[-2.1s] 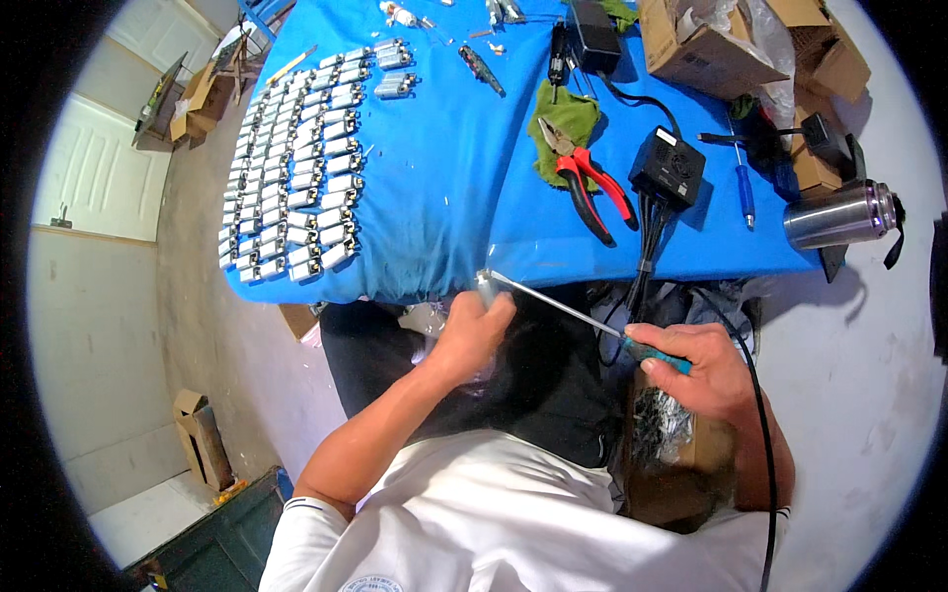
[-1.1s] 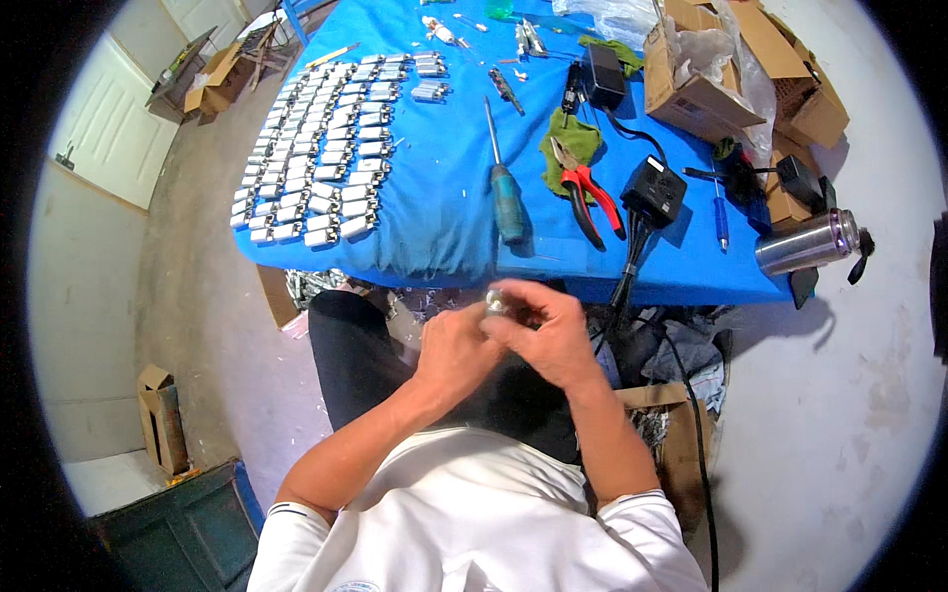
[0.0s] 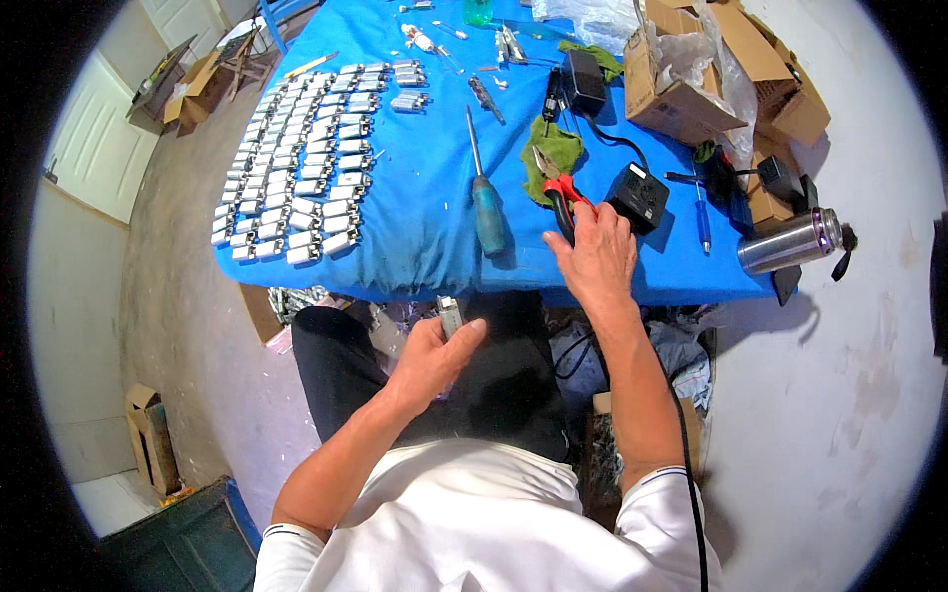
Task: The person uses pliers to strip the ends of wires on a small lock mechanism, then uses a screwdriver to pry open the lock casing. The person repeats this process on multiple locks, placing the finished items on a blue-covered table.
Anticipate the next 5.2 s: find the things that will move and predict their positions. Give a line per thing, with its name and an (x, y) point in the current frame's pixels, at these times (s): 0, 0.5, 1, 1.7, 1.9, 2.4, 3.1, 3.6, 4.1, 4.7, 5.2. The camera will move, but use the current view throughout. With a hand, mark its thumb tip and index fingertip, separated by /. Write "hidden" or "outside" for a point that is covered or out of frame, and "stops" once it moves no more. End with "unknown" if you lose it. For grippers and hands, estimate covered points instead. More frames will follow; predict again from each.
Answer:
red and black pliers: (561, 191) (603, 274) (551, 365) (539, 362) (538, 365) (537, 380) (538, 387) (536, 398) (538, 391) (536, 393) (531, 400)
small silver lock mechanism: (450, 317) (441, 315) (465, 338) (474, 349) (474, 353) (475, 367) (474, 377) (470, 382) (476, 379) (479, 377) (474, 394)
left hand: (480, 324)/(463, 350) (470, 320)/(459, 346) (491, 346)/(477, 368) (489, 359)/(498, 353) (485, 363)/(489, 354) (483, 375)/(481, 367) (483, 383)/(471, 382) (483, 382)/(468, 390) (483, 386)/(472, 387) (485, 385)/(478, 383) (479, 404)/(465, 405)
right hand: (554, 238)/(580, 214) (620, 311)/(608, 332) (541, 397)/(542, 380) (539, 390)/(552, 378) (543, 392)/(556, 382) (545, 411)/(561, 400) (551, 417)/(563, 399) (549, 428)/(559, 415) (557, 422)/(559, 398) (547, 428)/(556, 403) (556, 417)/(558, 406)

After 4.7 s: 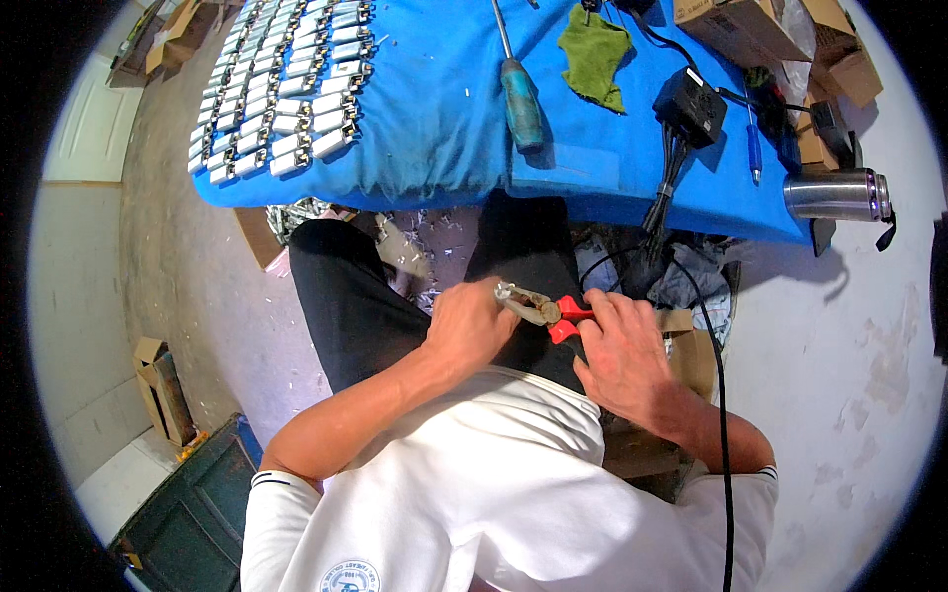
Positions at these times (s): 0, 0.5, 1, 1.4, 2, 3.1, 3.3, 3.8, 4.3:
red and black pliers: (572, 321) (565, 329) (561, 331) (551, 340) (539, 355) (581, 335) (591, 327) (583, 340) (583, 346)
small silver lock mechanism: (502, 297) (495, 317) (493, 314) (488, 315) (484, 321) (504, 319) (504, 333) stops
left hand: (509, 307)/(500, 304) (501, 328)/(485, 329) (497, 324)/(480, 327) (494, 328)/(472, 329) (491, 340)/(468, 341) (520, 338)/(507, 354) (528, 353)/(509, 372) (533, 365)/(518, 384) (518, 354)/(494, 365)
right hand: (579, 361)/(591, 332) (589, 348)/(592, 335) (577, 365)/(585, 341) (563, 372)/(571, 351) (549, 380)/(553, 371) (582, 371)/(583, 340) (596, 364)/(599, 333) (603, 371)/(593, 342) (598, 377)/(593, 345)

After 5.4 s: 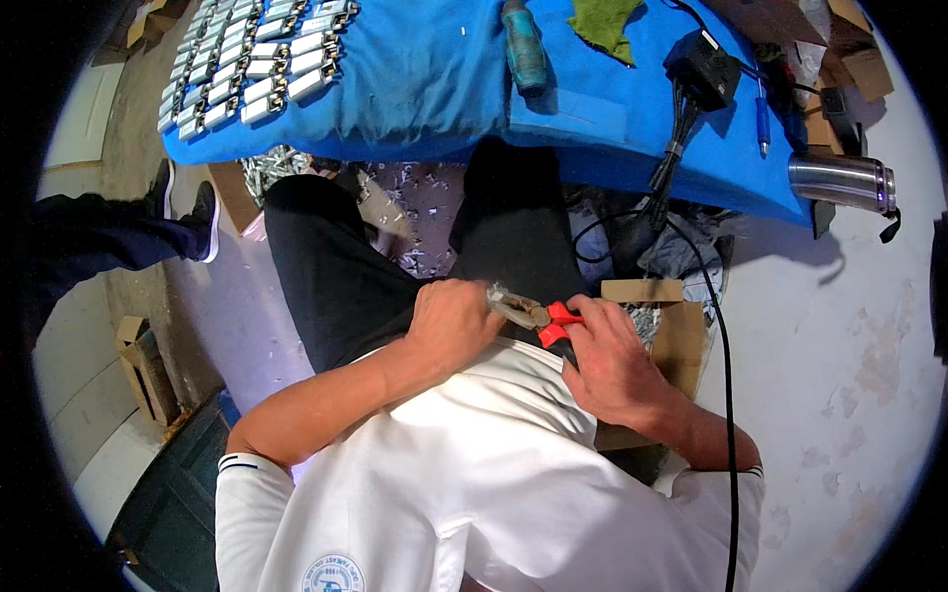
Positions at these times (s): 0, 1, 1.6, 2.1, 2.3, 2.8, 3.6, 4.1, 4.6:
red and black pliers: (561, 326) (540, 335) (507, 374) (584, 284) (582, 294) (562, 320) (546, 323) (544, 329) (535, 331)
small silver lock mechanism: (493, 297) (478, 307) (509, 346) (498, 306) (487, 308) (476, 288) (477, 297) stops
left hand: (495, 312)/(480, 311) (481, 323)/(453, 326) (494, 359)/(486, 348) (525, 331)/(507, 347) (523, 335)/(506, 346) (491, 298)/(498, 314) (488, 304)/(489, 310) (477, 314)/(471, 315) (477, 316)/(466, 313)
right hand: (576, 361)/(572, 329) (548, 368)/(552, 336) (515, 401)/(509, 377) (571, 325)/(569, 319) (578, 331)/(573, 308) (566, 355)/(564, 323) (551, 354)/(550, 320) (564, 357)/(555, 327) (549, 363)/(544, 330)

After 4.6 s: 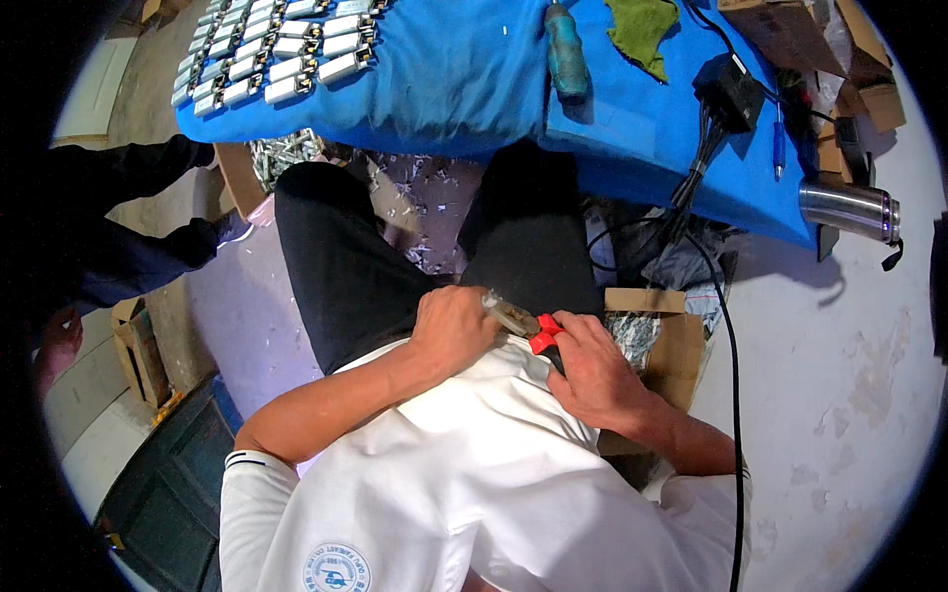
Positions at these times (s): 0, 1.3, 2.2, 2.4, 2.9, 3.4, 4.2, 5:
red and black pliers: (548, 336) (515, 363) (543, 282) (529, 284) (545, 275) (533, 262) (560, 271) (554, 303)
small silver lock mechanism: (490, 302) (502, 336) (510, 331) (507, 334) (503, 322) (486, 318) (457, 287) (463, 306)
left hand: (490, 318)/(478, 314) (497, 342)/(482, 332) (534, 355)/(523, 362) (541, 349)/(534, 349) (530, 340)/(511, 352) (520, 334)/(497, 348) (452, 261)/(436, 313) (461, 281)/(439, 323)
right hand: (559, 369)/(557, 336) (524, 381)/(524, 360) (528, 332)/(518, 308) (518, 336)/(509, 308) (520, 327)/(519, 310) (510, 312)/(504, 301) (548, 307)/(552, 275) (571, 322)/(565, 300)

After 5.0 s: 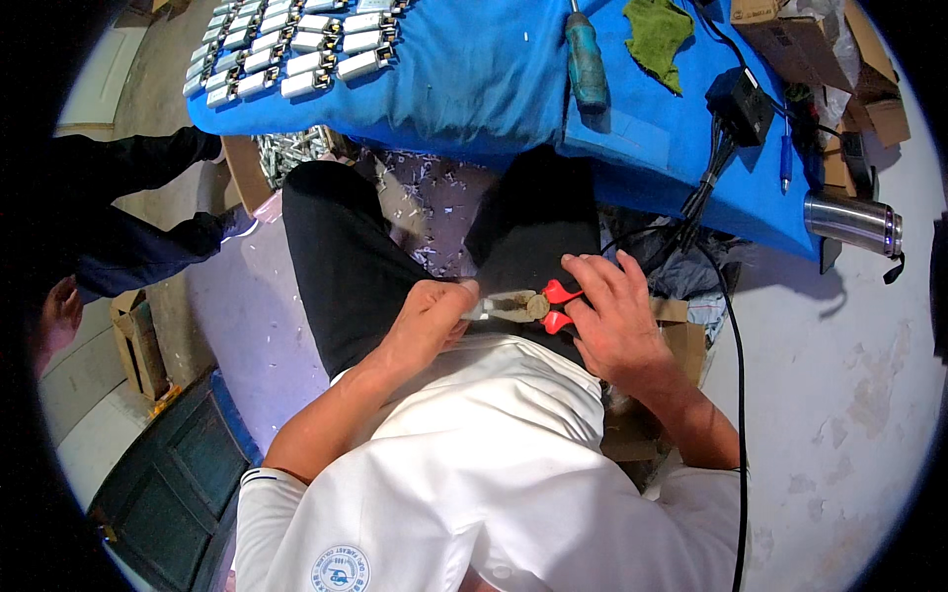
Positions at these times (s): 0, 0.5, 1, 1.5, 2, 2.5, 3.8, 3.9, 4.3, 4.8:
red and black pliers: (563, 308) (565, 311) (562, 312) (567, 312) (555, 321) (567, 296) (557, 291) (560, 294) (551, 327) (561, 316)
small silver lock mechanism: (474, 309) (482, 308) (483, 306) (487, 309) (480, 310) (501, 326) (472, 281) (470, 282) (484, 278) (485, 274)
left hand: (473, 284)/(449, 325) (481, 289)/(458, 330) (479, 290)/(461, 330) (482, 296)/(466, 335) (473, 290)/(458, 332) (494, 297)/(471, 341) (457, 263)/(471, 314) (458, 269)/(473, 313) (481, 276)/(486, 303) (501, 286)/(501, 300)
right hand: (579, 328)/(575, 305) (583, 327)/(583, 309) (576, 333)/(576, 315) (584, 329)/(585, 311) (570, 341)/(568, 326) (536, 344)/(533, 323) (546, 340)/(521, 317) (548, 342)/(526, 325) (545, 358)/(544, 330) (556, 346)/(552, 318)

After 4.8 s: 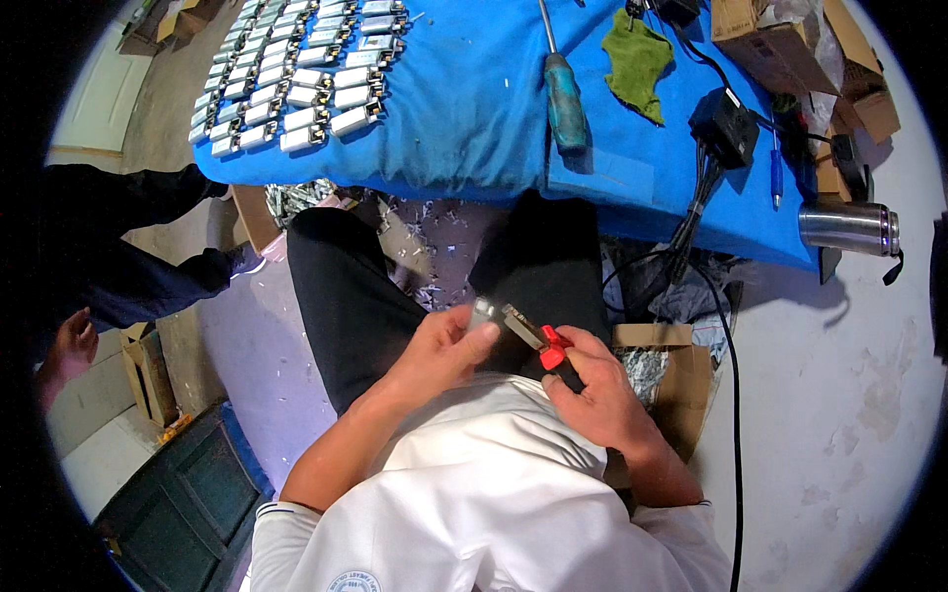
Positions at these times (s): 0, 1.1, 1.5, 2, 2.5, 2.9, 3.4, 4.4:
red and black pliers: (555, 352) (546, 338) (556, 339) (544, 336) (542, 336) (547, 344) (547, 348) (495, 391)
small silver lock mechanism: (480, 315) (478, 310) (479, 307) (477, 302) (477, 309) (481, 319) (486, 328) (437, 358)
left hand: (495, 327)/(498, 339) (498, 322)/(499, 316) (494, 317)/(491, 311) (488, 310)/(485, 309) (490, 319)/(483, 312) (490, 334)/(479, 324) (493, 344)/(475, 337) (457, 369)/(448, 363)
right hand: (552, 381)/(547, 354) (543, 370)/(558, 353) (553, 372)/(568, 355) (536, 368)/(552, 350) (545, 370)/(558, 347) (555, 378)/(565, 353) (551, 384)/(559, 356) (492, 417)/(511, 389)

